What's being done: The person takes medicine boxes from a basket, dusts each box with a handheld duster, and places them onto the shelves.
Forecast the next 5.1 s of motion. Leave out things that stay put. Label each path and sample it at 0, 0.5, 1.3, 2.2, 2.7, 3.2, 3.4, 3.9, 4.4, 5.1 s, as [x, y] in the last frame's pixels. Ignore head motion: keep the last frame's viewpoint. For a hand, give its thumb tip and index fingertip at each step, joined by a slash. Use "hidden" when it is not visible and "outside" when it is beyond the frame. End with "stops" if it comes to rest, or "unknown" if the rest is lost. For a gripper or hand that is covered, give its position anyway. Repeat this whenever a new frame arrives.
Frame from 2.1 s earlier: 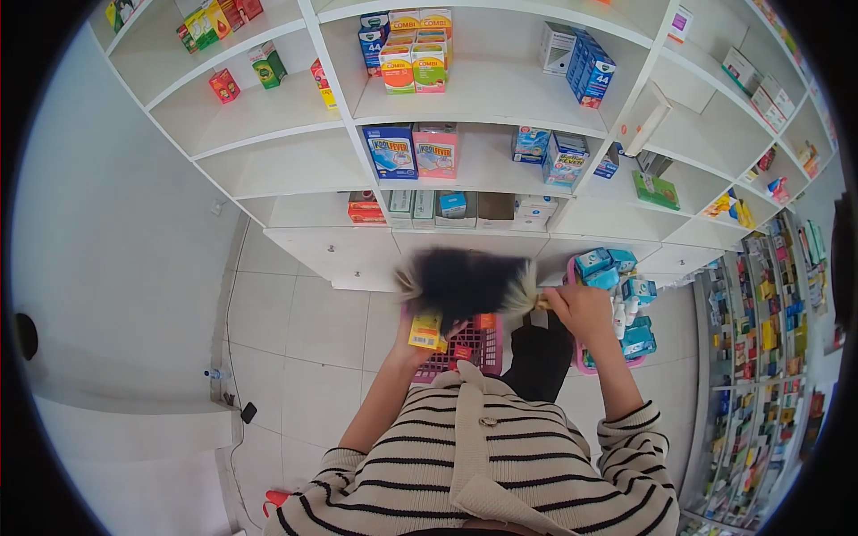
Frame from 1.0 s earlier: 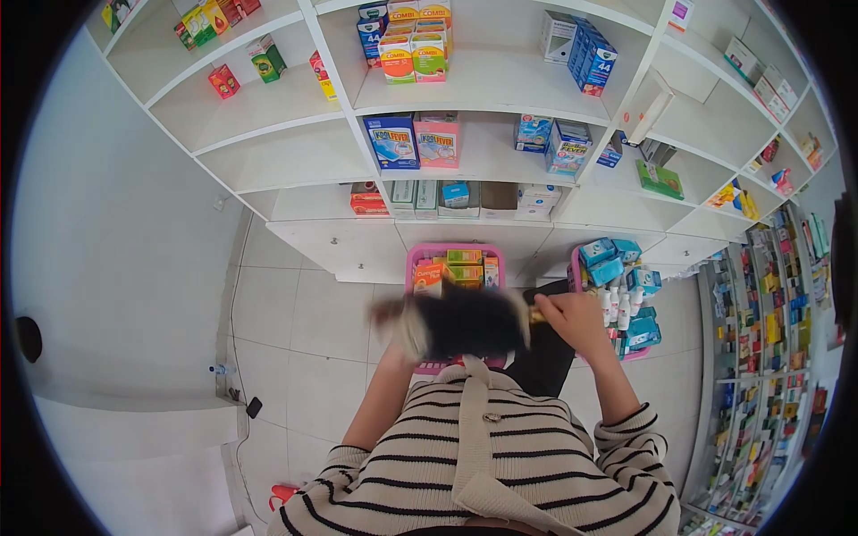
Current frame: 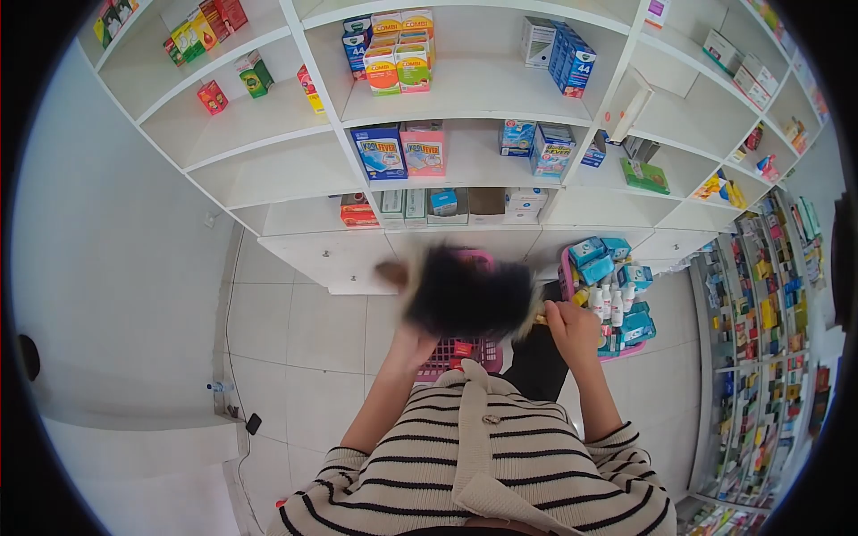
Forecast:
black feather duster: [469, 295] [477, 311] [560, 296] [551, 301] [547, 301] [531, 312] [519, 292] [477, 307] [492, 294] [485, 316]
orange and yellow medicine box: hidden hidden [499, 68] [518, 49] [519, 46] stops
pink and orange medicine box: [484, 308] [484, 308] [484, 308] [484, 308] [484, 308] [477, 302] [467, 298] [466, 318] [464, 340] [466, 337]
left hand: [415, 298]/[437, 280] [454, 314]/[448, 286] [503, 74]/[480, 45] [520, 63]/[509, 53] [478, 307]/[481, 295] [477, 312]/[471, 299] [463, 291]/[460, 285] [457, 290]/[465, 280] [456, 299]/[471, 294] [444, 288]/[469, 285]
right hand: [545, 308]/[555, 320] [566, 300]/[575, 318] [600, 336]/[588, 355] [593, 343]/[585, 364] [583, 337]/[577, 354] [567, 345]/[558, 361] [558, 327]/[551, 346] [558, 284]/[572, 295] [563, 292]/[578, 302] [573, 298]/[586, 312]

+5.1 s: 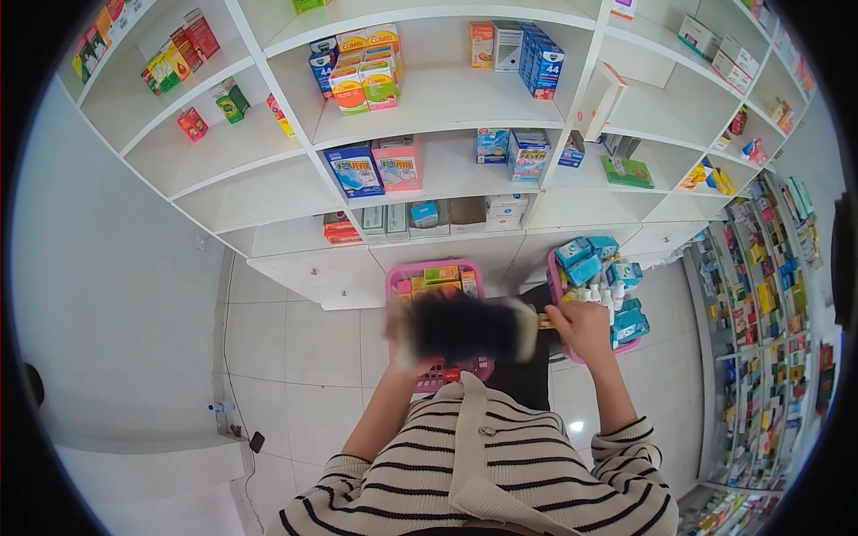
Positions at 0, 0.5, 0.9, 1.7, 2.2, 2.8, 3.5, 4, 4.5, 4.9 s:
black feather duster: [463, 330] [463, 298] [450, 365] [447, 338] [454, 350] [468, 323] [463, 333] [478, 279] [537, 269] [558, 286]
pink and orange medicine box: [448, 349] [449, 347] [439, 317] [439, 309] [438, 304] [454, 358] [451, 333] [449, 314] [456, 144] [451, 42]
left hand: [420, 304]/[445, 299] [432, 306]/[456, 305] [425, 320]/[448, 311] [422, 315]/[447, 313] [419, 317]/[439, 307] [419, 304]/[432, 293] [432, 315]/[433, 296] [463, 322]/[446, 292] [470, 157]/[431, 113] [470, 53]/[433, 30]
right hand: [550, 306]/[566, 319] [543, 309]/[557, 319] [538, 323]/[555, 332] [537, 330]/[551, 343] [532, 336]/[543, 346] [542, 330]/[548, 339] [555, 311]/[566, 325] [558, 300]/[567, 315] [589, 301]/[588, 313] [599, 327]/[589, 343]

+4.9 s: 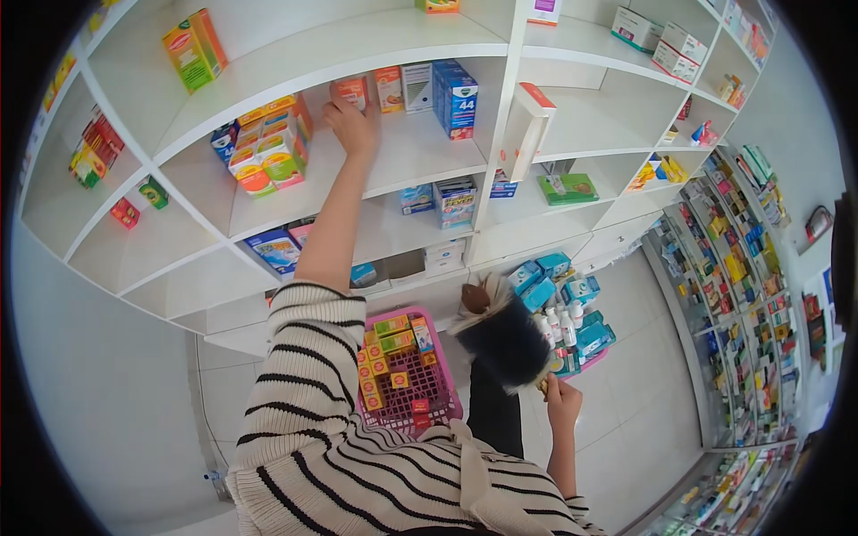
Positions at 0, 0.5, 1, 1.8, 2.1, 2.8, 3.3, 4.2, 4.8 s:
black feather duster: [504, 338] [500, 328] [484, 324] [444, 372] [422, 355] [388, 424] [393, 403] [403, 413] [414, 416]
yellow medicine box: [399, 381] [399, 381] [399, 381] [398, 375] [385, 376] [375, 387] [388, 431] [389, 450] [379, 437]
left hand: [372, 103]/[328, 86] [378, 108]/[348, 95] [394, 187]/[382, 167] [399, 383]/[392, 367] [378, 375]/[370, 361] [351, 381]/[377, 372] [351, 391]/[380, 381] [352, 410]/[384, 401] [357, 404]/[384, 391]
right hand: [552, 373]/[545, 388] [544, 362]/[536, 378] [526, 359]/[522, 375] [490, 400]/[502, 396] [470, 387]/[478, 386] [458, 408]/[463, 393] [472, 403]/[479, 390] [494, 428]/[499, 414] [503, 430]/[512, 417]

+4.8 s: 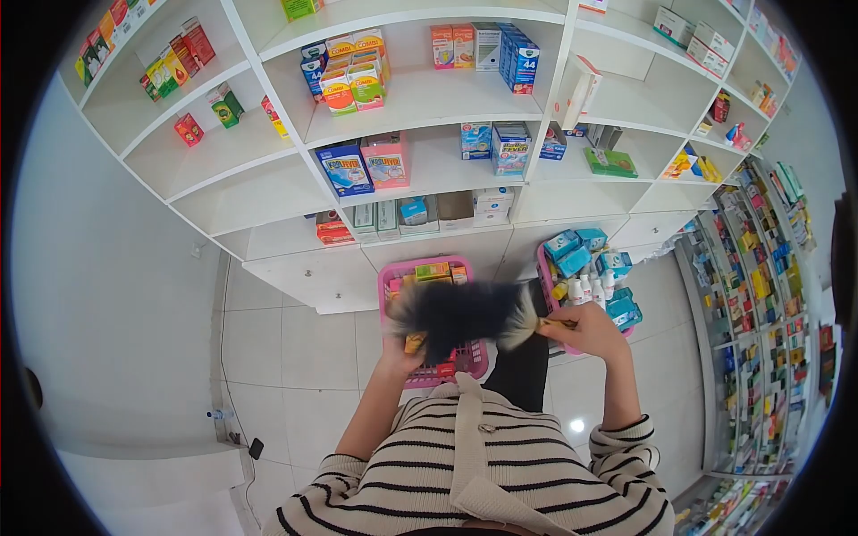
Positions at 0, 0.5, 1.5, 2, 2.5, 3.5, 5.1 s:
black feather duster: [459, 314] [462, 334] [472, 372] [454, 346] [393, 248] [422, 248] [462, 249]
yellow medicine box: [414, 344] [432, 337] [466, 323] [390, 359] [232, 263] outside outside
left hand: [401, 302]/[429, 296] [407, 304]/[438, 294] [448, 326]/[459, 312] [409, 337]/[411, 312] [251, 268]/[234, 240] [283, 3]/outside outside
right hand: [543, 334]/[551, 329] [540, 335]/[550, 330] [552, 353]/[558, 340] [525, 342]/[529, 335] [429, 299]/[431, 310] [456, 309]/[453, 320] [491, 302]/[489, 312]

